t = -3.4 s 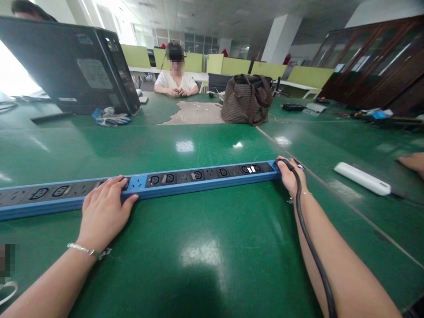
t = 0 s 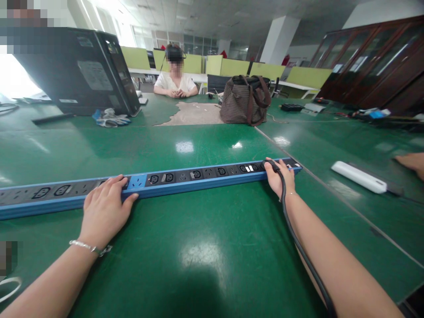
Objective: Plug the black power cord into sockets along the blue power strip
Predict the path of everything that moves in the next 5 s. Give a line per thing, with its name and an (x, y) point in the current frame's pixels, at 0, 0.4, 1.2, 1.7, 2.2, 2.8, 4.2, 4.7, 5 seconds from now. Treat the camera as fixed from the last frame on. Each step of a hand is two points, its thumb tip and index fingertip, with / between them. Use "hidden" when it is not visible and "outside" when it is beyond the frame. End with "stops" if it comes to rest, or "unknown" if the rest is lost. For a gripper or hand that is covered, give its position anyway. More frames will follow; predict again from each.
black power cord with plug: (290, 228) (289, 228) (287, 230) (274, 228) (261, 227) (251, 226) (262, 225) (259, 229) (225, 234)
right hand: (267, 165)/(266, 160) (267, 165)/(266, 160) (268, 165)/(266, 161) (248, 162)/(243, 159) (237, 166)/(235, 162) (233, 170)/(236, 163) (243, 165)/(240, 162) (238, 167)/(235, 164) (196, 169)/(195, 163)

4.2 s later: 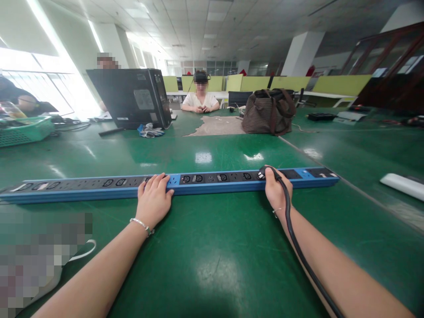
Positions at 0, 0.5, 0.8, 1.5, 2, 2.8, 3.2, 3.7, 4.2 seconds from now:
black power cord with plug: (292, 234) (289, 237) (253, 235) (228, 235) (226, 235) (228, 237) (231, 233) stops
right hand: (269, 170)/(264, 168) (264, 171)/(260, 169) (224, 170)/(222, 166) (208, 172)/(210, 171) (208, 172)/(210, 171) (209, 175)/(212, 171) stops

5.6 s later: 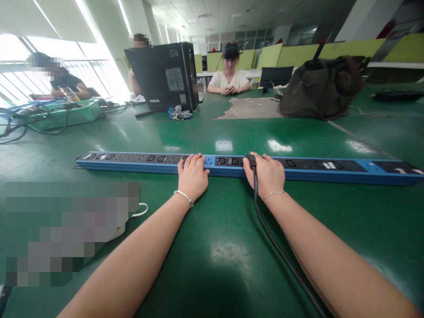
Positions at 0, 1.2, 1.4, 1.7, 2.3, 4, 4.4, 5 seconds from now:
black power cord with plug: (265, 230) (254, 226) (252, 226) (243, 208) (210, 225) (210, 221) (211, 220) (206, 221)
left hand: (206, 170)/(205, 158) (252, 163)/(255, 156) (249, 165)/(254, 158) (243, 135)/(240, 124) (210, 159)/(209, 150) (212, 164)/(210, 152) stops
right hand: (246, 160)/(250, 155) (253, 176)/(253, 158) unknown

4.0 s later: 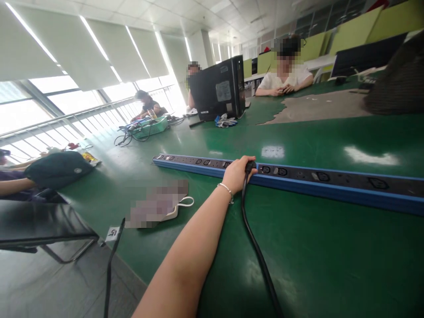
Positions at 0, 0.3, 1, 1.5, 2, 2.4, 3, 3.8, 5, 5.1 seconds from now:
black power cord with plug: (248, 230) (250, 229) (244, 228) (239, 213) (240, 211) (239, 209) (242, 229) (238, 214) (201, 218) (201, 216)
left hand: (254, 171)/(253, 159) (256, 171)/(254, 160) (255, 171)/(253, 161) (253, 170)/(251, 162) (253, 171)/(251, 160) (242, 168)/(252, 159) (251, 167)/(244, 172) (231, 146)/(221, 154) (214, 161)/(208, 163) (214, 161)/(208, 163)

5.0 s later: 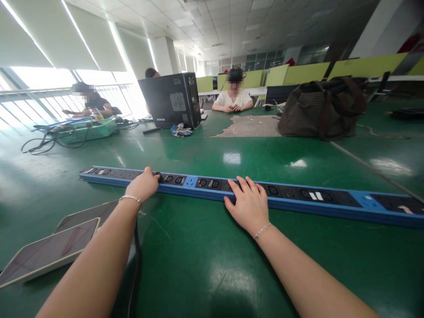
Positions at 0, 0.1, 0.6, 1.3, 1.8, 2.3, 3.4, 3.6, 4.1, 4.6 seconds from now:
black power cord with plug: (137, 243) (137, 240) (132, 241) (140, 247) (142, 245) (148, 237) (167, 250) stops
left hand: (157, 175)/(152, 176) (158, 175)/(153, 177) (158, 176)/(154, 177) (159, 174)/(153, 178) (158, 174)/(152, 179) (145, 164)/(139, 169) (192, 174)/(184, 179) stops

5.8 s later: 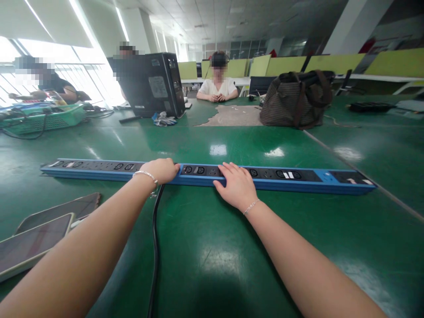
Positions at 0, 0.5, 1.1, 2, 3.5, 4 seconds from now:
black power cord with plug: (156, 237) (155, 239) (155, 239) (162, 223) (193, 231) (196, 232)
left hand: (179, 166)/(170, 169) (179, 165)/(170, 169) (181, 166)/(170, 169) (158, 136)/(152, 150) (214, 162)/(205, 173) (216, 162)/(206, 171)
right hand: (217, 180)/(221, 166) (241, 183)/(245, 169) (238, 181)/(242, 167) (237, 181)/(241, 166) unknown

